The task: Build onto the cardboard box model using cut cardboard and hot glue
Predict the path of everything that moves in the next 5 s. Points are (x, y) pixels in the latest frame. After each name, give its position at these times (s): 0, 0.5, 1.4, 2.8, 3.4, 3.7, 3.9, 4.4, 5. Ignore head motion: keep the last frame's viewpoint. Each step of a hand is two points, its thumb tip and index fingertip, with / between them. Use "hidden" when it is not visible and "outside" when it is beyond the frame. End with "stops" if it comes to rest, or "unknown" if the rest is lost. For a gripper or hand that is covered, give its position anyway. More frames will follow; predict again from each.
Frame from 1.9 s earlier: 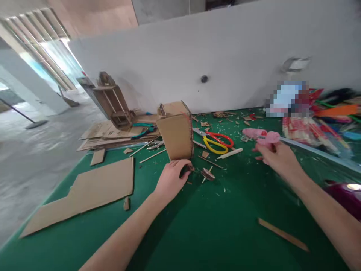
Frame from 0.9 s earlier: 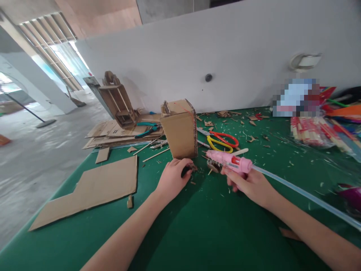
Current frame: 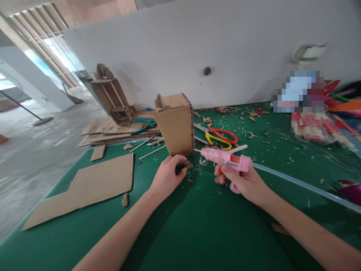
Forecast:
pink hot glue gun: (228, 161) (216, 170) (214, 170) (217, 170) (223, 169) (220, 171) stops
left hand: (183, 169)/(186, 162) (185, 165)/(189, 164) (184, 165)/(188, 165) (184, 165)/(189, 165) (185, 165)/(189, 164) (186, 165)/(191, 164) (187, 165)/(191, 161) (189, 164)/(194, 165) (190, 165)/(195, 164)
right hand: (219, 166)/(216, 176) (213, 177)/(227, 195) (211, 177)/(206, 181) (213, 175)/(222, 192) (217, 175)/(214, 182) (216, 177)/(221, 188) (213, 176)/(213, 183) (212, 177)/(201, 166) (214, 179)/(207, 176)

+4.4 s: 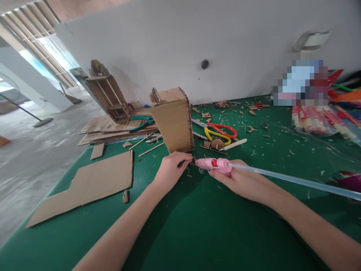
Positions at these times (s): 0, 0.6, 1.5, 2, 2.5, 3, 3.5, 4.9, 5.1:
pink hot glue gun: (215, 165) (217, 165) (222, 171) (213, 184) (207, 187) (208, 185) (204, 185) (240, 154) (240, 158)
left hand: (188, 160)/(193, 160) (189, 160)/(194, 159) (194, 158)/(197, 161) (197, 158)/(194, 163) (196, 157)/(194, 162) (197, 158)/(194, 163) (197, 157)/(193, 162) (188, 156)/(188, 156) (183, 160)/(182, 159)
right hand: (211, 171)/(200, 161) (213, 173)/(206, 170) (218, 177)/(227, 185) (220, 187)/(222, 186) (219, 185)/(219, 185) (222, 183)/(222, 185) (221, 180)/(219, 183) (228, 158)/(229, 171) (229, 161)/(231, 178)

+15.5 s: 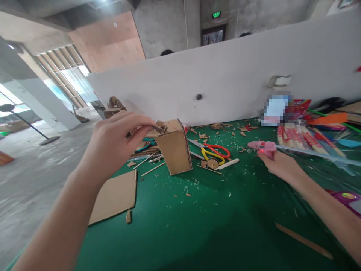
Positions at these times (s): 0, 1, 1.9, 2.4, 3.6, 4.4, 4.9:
small cardboard bracket piece: (161, 129) (175, 156) (188, 152) (186, 169) (186, 181) stops
cardboard wheel on a wooden axle: (212, 163) (208, 150) (224, 104) (206, 116) (177, 120) (170, 121) (171, 121)
left hand: (149, 126)/(156, 125) (166, 162)/(174, 158) (182, 156)/(184, 152) (183, 171)/(182, 164) (155, 128)/(150, 118) (159, 129)/(157, 124) (158, 129)/(157, 124)
right hand: (257, 152)/(263, 161) (208, 151)/(204, 146) (242, 91)/(216, 96) (200, 124)/(201, 106) (172, 129)/(171, 116) (168, 130)/(166, 119) (167, 130)/(166, 120)

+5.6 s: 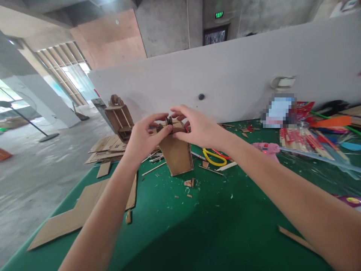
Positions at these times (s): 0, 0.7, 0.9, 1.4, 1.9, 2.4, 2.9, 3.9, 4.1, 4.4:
small cardboard bracket piece: (190, 183) (190, 169) (190, 165) (190, 152) (179, 121) (178, 122) (178, 123) stops
right hand: (174, 133)/(168, 111) (188, 189)/(187, 182) (188, 188)/(186, 183) (189, 154)/(184, 151) (180, 121)/(178, 117) (178, 125)/(177, 120) (177, 125)/(177, 121) stops

